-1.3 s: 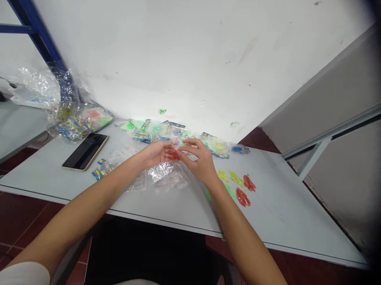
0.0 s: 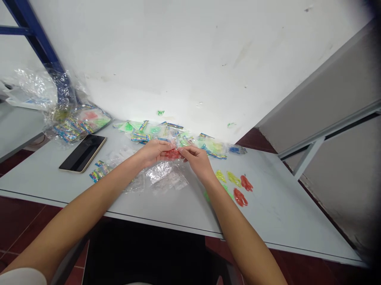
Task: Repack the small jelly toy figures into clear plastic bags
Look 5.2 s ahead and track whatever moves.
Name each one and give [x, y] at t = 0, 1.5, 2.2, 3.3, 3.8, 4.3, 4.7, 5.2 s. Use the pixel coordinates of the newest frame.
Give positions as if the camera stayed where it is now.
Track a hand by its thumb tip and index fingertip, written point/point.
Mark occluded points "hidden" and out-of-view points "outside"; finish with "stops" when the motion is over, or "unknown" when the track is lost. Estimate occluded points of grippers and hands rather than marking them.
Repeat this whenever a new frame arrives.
red jelly toy figure: [171, 154] [188, 150] [168, 158] [164, 162] stops
green jelly toy figure: [207, 196] [207, 196] [207, 196] [207, 196] [210, 194] [215, 197] [205, 153] [179, 152]
small clear plastic bag: [172, 151] [181, 148] [170, 159] [166, 160] stops
small clear plastic bag: hidden hidden hidden [183, 191] [183, 184] [177, 161] [172, 145] [172, 144]
stack of clear plastic bags: [166, 177] [166, 177] [182, 185] [187, 206] [191, 192] stops
left hand: [176, 146]/[177, 149] [173, 150]/[172, 151] [185, 204]/[199, 199] [183, 200]/[165, 189] [176, 183]/[163, 183] unknown
right hand: [180, 148]/[178, 153] [188, 147]/[187, 148] [175, 154]/[170, 156] [214, 182]/[215, 182] [214, 192]/[216, 190] [225, 193]/[224, 195] [211, 149]/[212, 147] [186, 151]/[187, 145]

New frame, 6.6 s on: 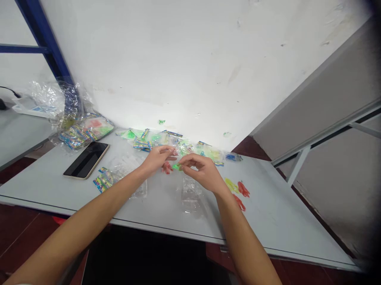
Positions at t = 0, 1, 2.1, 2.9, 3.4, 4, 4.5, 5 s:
green jelly toy figure: [176, 167] [179, 163] [181, 159] [181, 156] [181, 155] [181, 157] [179, 159] [175, 159]
small clear plastic bag: [177, 150] [179, 160] [182, 157] [182, 154] [181, 153] [182, 154] [181, 156] [177, 158]
left hand: [178, 149]/[177, 152] [183, 152]/[181, 156] [184, 165]/[182, 154] [182, 156]/[179, 160] [179, 152]/[176, 157] [178, 154]/[178, 158] [177, 154]/[179, 156] [175, 148]/[178, 154]
right hand: [182, 166]/[180, 164] [188, 160]/[185, 159] [187, 156]/[189, 158] [187, 153]/[188, 157] [188, 152]/[189, 158] [189, 152]/[189, 158] [190, 154]/[189, 152] [189, 159]/[183, 158]

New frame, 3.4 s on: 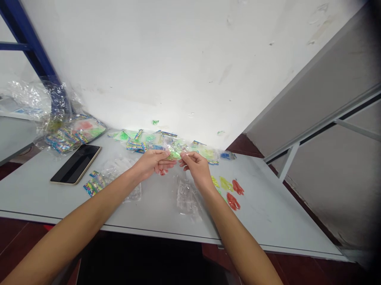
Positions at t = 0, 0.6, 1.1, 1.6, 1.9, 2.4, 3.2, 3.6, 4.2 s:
green jelly toy figure: [175, 155] [175, 158] [173, 160] [170, 160] [169, 161] [171, 161] [169, 162] stops
small clear plastic bag: [176, 154] [176, 154] [175, 156] [171, 158] stops
right hand: [182, 153]/[184, 158] [183, 152]/[183, 158] [184, 154]/[184, 152] [183, 159]/[178, 159] [185, 161]/[178, 161] [179, 156]/[178, 161] [177, 157]/[177, 164] [177, 158]/[177, 163] [174, 160]/[174, 165]

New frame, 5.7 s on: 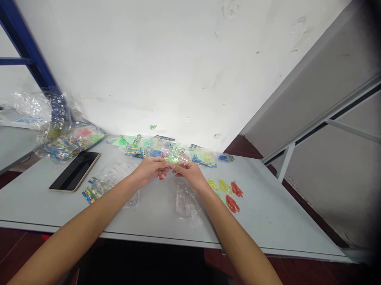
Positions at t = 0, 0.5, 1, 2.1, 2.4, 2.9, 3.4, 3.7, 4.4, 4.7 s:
green jelly toy figure: [173, 159] [174, 159] [178, 160] [172, 177] stops
yellow jelly toy figure: [213, 184] [213, 184] [213, 184] [213, 184] [213, 184] [211, 186] [211, 186] [211, 187] [212, 165] [201, 157]
small clear plastic bag: [173, 158] [174, 158] [177, 159] [172, 175] stops
small clear plastic bag: hidden hidden hidden [180, 192] [179, 188] [183, 192] [181, 182] [182, 184] [166, 158] [160, 150]
left hand: [172, 163]/[170, 166] [171, 159]/[169, 162] [175, 174]/[163, 183] [175, 200]/[157, 206] [171, 194]/[162, 195] [176, 191]/[161, 189] [171, 179]/[163, 186] [173, 177]/[165, 184] [166, 155]/[169, 157] [165, 154]/[166, 156]
right hand: [171, 165]/[172, 168] [174, 164]/[177, 167] [180, 162]/[181, 162] [184, 168]/[185, 165] [211, 176]/[210, 175] [215, 184]/[214, 185] [214, 183]/[213, 183] [213, 182]/[214, 184] [214, 160]/[214, 160] [201, 151]/[203, 151]

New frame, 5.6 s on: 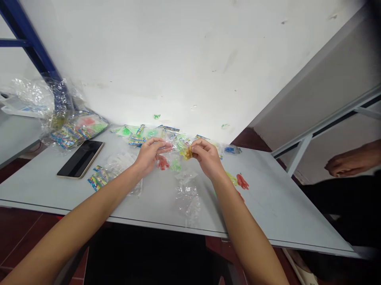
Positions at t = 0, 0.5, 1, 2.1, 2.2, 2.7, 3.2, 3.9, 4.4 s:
yellow jelly toy figure: [186, 153] [183, 154] [185, 150] [175, 156] [172, 157] [177, 158] [175, 157] [176, 157] [172, 152]
small clear plastic bag: [168, 144] [169, 145] [172, 149] [175, 152] [174, 152] [175, 149] [173, 147] [176, 153] [173, 149]
left hand: [169, 143]/[164, 143] [168, 143]/[170, 141] [170, 145]/[174, 142] [172, 146]/[178, 144] [172, 145]/[178, 144] [179, 150]/[178, 148] [180, 157]/[178, 153] [177, 151]/[179, 153] [171, 140]/[178, 149]
right hand: [191, 147]/[193, 148] [188, 149]/[189, 149] [190, 147]/[191, 147] [182, 150]/[182, 151] [180, 152]/[181, 153] [184, 152]/[184, 152] [183, 151]/[185, 152] [185, 148]/[183, 145] [185, 152]/[179, 152]

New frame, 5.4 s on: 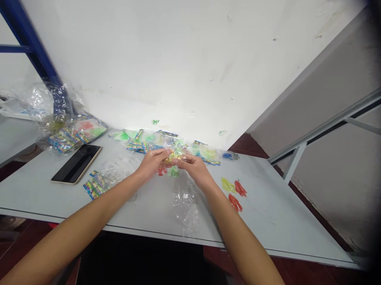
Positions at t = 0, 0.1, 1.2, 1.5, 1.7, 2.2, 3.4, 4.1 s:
yellow jelly toy figure: [173, 157] [175, 156] [187, 170] [186, 172] stops
green jelly toy figure: hidden hidden hidden [221, 199] [221, 199] [221, 199] [193, 157] [193, 154]
small clear plastic bag: [174, 154] [175, 154] [188, 167] [186, 171] stops
small clear plastic bag: hidden hidden [190, 195] [185, 193] [187, 194] [191, 184] [174, 162] [176, 153]
stack of clear plastic bags: [185, 205] [185, 205] [191, 227] [187, 220] stops
left hand: [174, 150]/[174, 154] [175, 152]/[174, 155] [198, 212]/[195, 195] [190, 186]/[175, 184] [187, 189]/[172, 189] [185, 182]/[172, 184] [177, 165]/[172, 165] [170, 153]/[172, 158]

